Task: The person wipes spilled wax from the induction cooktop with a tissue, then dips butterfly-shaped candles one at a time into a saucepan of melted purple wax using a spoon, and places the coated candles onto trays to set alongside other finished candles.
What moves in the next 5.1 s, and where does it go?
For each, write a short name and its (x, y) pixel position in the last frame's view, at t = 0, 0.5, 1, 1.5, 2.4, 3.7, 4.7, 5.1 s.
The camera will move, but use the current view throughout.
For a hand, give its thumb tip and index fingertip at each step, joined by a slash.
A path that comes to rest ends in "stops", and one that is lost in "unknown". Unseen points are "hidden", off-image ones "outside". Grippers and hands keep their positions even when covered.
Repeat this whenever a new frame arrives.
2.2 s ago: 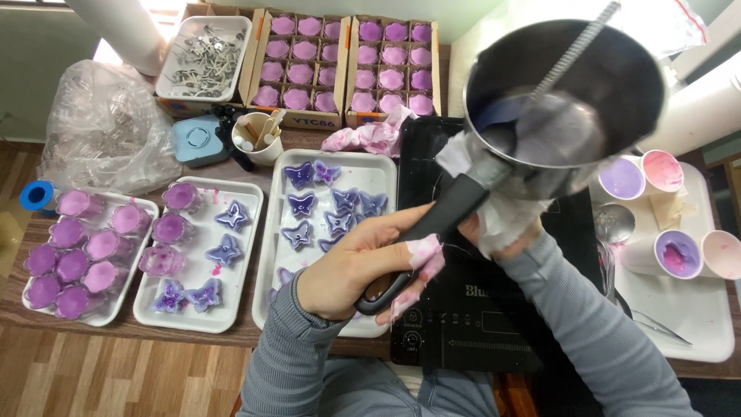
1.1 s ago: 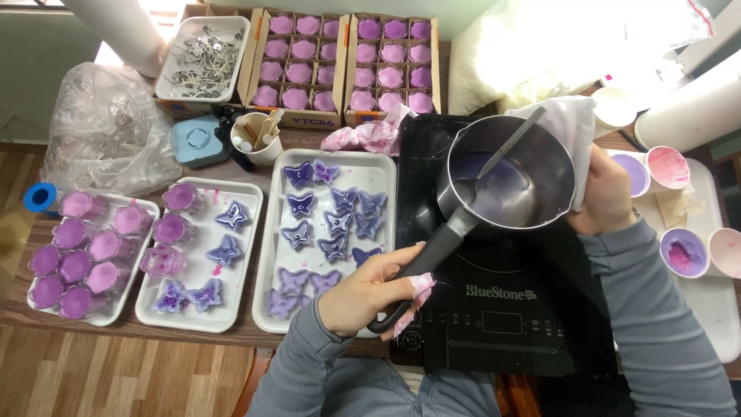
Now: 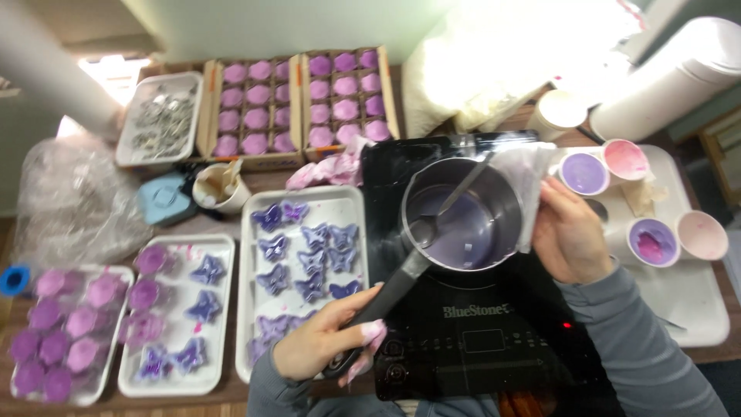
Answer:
steel saucepan with black handle: (461, 218) (458, 221) (476, 232) (492, 244) (492, 244) (492, 244) (492, 244) (498, 240)
metal spoon: (452, 199) (453, 202) (468, 219) (486, 231) stops
white tissue: (529, 180) (505, 171) (480, 143) (418, 158) (360, 202) (281, 183) (301, 175) (301, 175)
left hand: (377, 328)/(398, 286) (365, 328)/(382, 290) (366, 310)/(393, 291) (344, 272)/(366, 275) (311, 255)/(328, 237) (236, 257)/(233, 234) (364, 304)/(344, 266) (397, 310)/(380, 272)
right hand: (545, 179)/(521, 164) (521, 167)/(489, 163) (494, 130)/(475, 137) (423, 152)/(422, 148) (353, 198)/(347, 191) (315, 181)/(293, 180) (508, 242)/(480, 209) (561, 185)/(556, 163)

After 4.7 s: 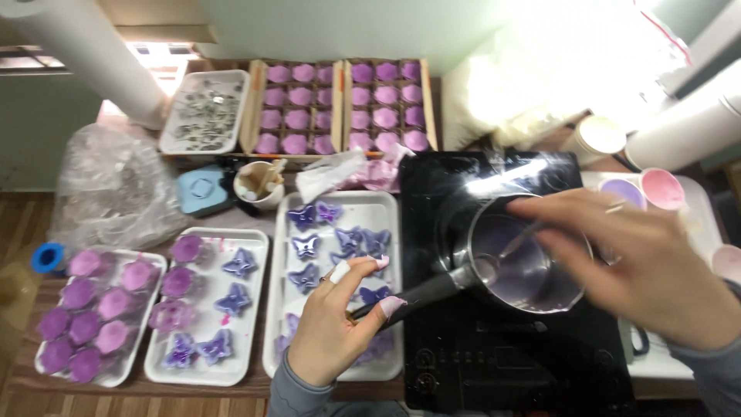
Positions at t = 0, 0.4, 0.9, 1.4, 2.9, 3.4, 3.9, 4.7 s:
steel saucepan with black handle: (521, 255) (521, 251) (519, 249) (514, 242) (514, 235) stops
metal spoon: (509, 248) (509, 248) (515, 235) (514, 248) (538, 266) (535, 259) (526, 242) (526, 242)
left hand: (396, 300)/(378, 262) (424, 309)/(408, 271) (424, 301)/(407, 284) (417, 296)/(398, 274) (410, 292)/(390, 265) (410, 286)/(386, 255) (370, 294)/(347, 261) (322, 338)/(322, 322)
right hand: (541, 252)/(515, 219) (591, 203)/(587, 182) (557, 201)/(556, 193) (552, 243)/(545, 226) (611, 267)/(602, 264) (595, 267)/(597, 261) (602, 272)/(600, 274) (372, 347)/(364, 330)

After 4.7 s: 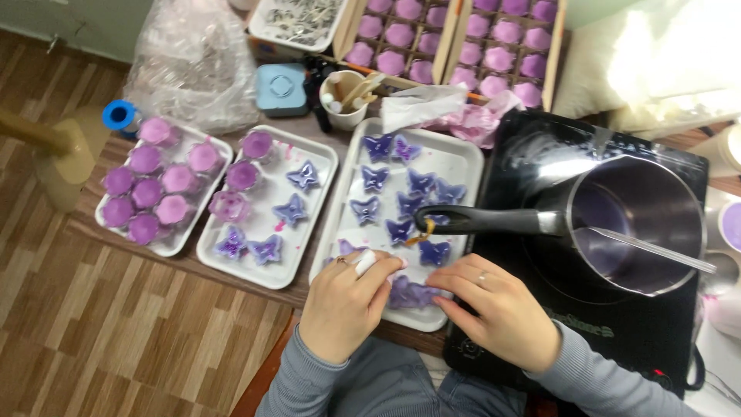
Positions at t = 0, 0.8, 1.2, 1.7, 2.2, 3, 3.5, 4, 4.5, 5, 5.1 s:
metal spoon: (640, 244) (640, 244) (640, 244) (640, 244) (640, 244) (640, 244) (640, 244) (640, 244) (640, 244) (643, 235) (653, 236)
purple butterfly candle: (351, 250) hidden hidden hidden (354, 250) (483, 306) (533, 302) (549, 295) stops
left hand: (392, 278)/(396, 262) (341, 266)/(350, 239) (342, 262)/(348, 235) (352, 256)/(355, 233) (348, 252)/(348, 227) (466, 309)/(477, 275) (519, 310)/(532, 275) (534, 293)/(533, 264) (506, 225)/(508, 214) (483, 205)/(489, 195) (484, 209)/(491, 197)
right hand: (437, 302)/(433, 283) (372, 281)/(365, 257) (369, 274)/(364, 250) (367, 269)/(364, 247) (361, 262)/(360, 238) (491, 325)/(493, 293) (534, 320)/(539, 291) (550, 318)/(570, 290) (739, 271)/outside (708, 257)/(722, 255) (715, 258)/(728, 251)

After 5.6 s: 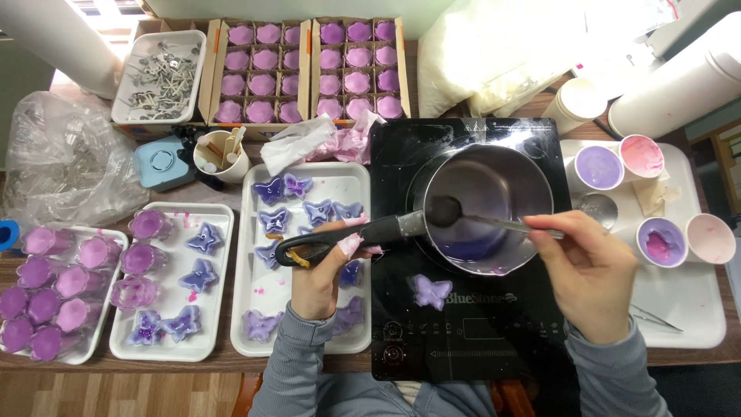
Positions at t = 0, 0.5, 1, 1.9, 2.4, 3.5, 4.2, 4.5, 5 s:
metal spoon: (493, 221) (521, 236) (503, 242) (520, 221) (535, 218) (552, 211) (563, 210) (558, 213) (559, 215)
purple butterfly candle: (432, 292) (432, 292) (432, 292) (432, 292) (432, 292) (450, 265) (473, 223) stops
left hand: (351, 243)/(357, 222) (345, 250)/(350, 222) (358, 259)/(359, 229) (348, 223)/(355, 210) (411, 287)/(407, 239) (448, 288)/(440, 236) (470, 240)/(454, 168) (473, 239)/(459, 168) (472, 240)/(461, 169)
right hand: (535, 233)/(533, 217) (596, 235)/(587, 233) (572, 243)/(557, 238) (610, 233)/(593, 231) (625, 230)/(607, 228) (652, 231)/(636, 231) (673, 224)/(653, 229) (666, 226)/(647, 231) (676, 226)/(655, 236)

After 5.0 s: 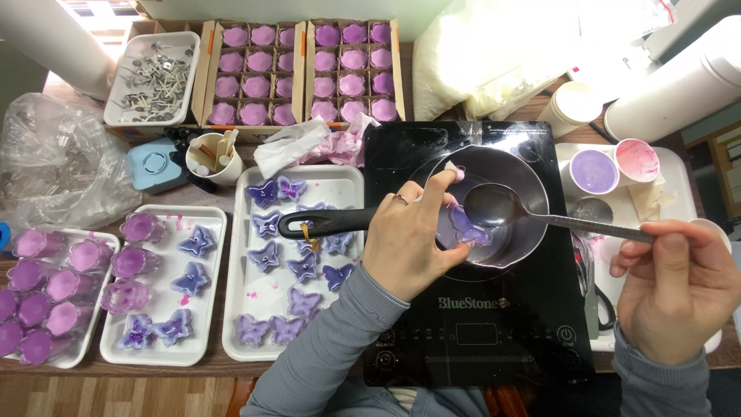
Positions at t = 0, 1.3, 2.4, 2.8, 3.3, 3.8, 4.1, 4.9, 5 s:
metal spoon: (553, 220) (550, 212) (539, 219) (543, 219) (532, 232) (519, 243) (508, 245) (523, 220) (523, 220)
purple butterfly candle: (469, 227) (439, 282) (436, 288) stops
left hand: (467, 244)/(457, 174) (433, 301)/(415, 239) (403, 234)/(392, 205) (382, 220)/(377, 200) (388, 227)/(379, 202) (402, 235)/(394, 210) (401, 237)/(394, 211) (370, 211)/(366, 195) (372, 214)/(371, 194)
right hand: (668, 231)/(648, 241) (649, 228)/(633, 233) (629, 234)/(616, 236) (632, 230)/(617, 233) (611, 227)/(599, 230) (594, 239)/(582, 238) (580, 245)/(565, 241) (614, 225)/(595, 225) (613, 223)/(595, 224)

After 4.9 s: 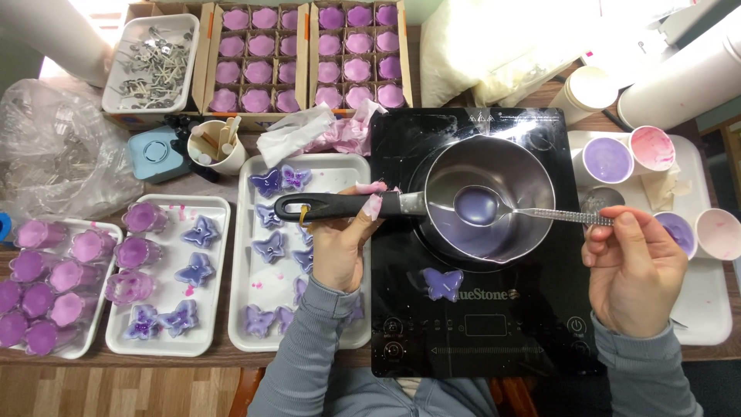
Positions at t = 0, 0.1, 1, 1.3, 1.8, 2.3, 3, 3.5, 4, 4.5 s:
metal spoon: (533, 212) (533, 212) (536, 209) (539, 208) (555, 200) (560, 198) (558, 209) (548, 232) (557, 200) (541, 200)
purple butterfly candle: (442, 284) (442, 284) (443, 285) (444, 284) (452, 257) (468, 221) (467, 217) (467, 217) (454, 242) (432, 281)
left hand: (375, 203)/(370, 186) (377, 207)/(375, 185) (438, 302)/(434, 263) (437, 303)/(429, 263) (445, 279)/(431, 234) (464, 243)/(449, 200) (469, 239)/(452, 197) (469, 241)/(452, 197) (452, 265)/(435, 223) (428, 302)/(415, 263)
right hand: (628, 217)/(609, 217) (628, 215)/(608, 216) (632, 213)/(612, 214) (638, 211)/(615, 214) (657, 208)/(640, 210) (671, 204)/(649, 211) (679, 218)/(657, 224) (687, 274)/(672, 260) (669, 204)/(649, 213) (637, 205)/(619, 213)

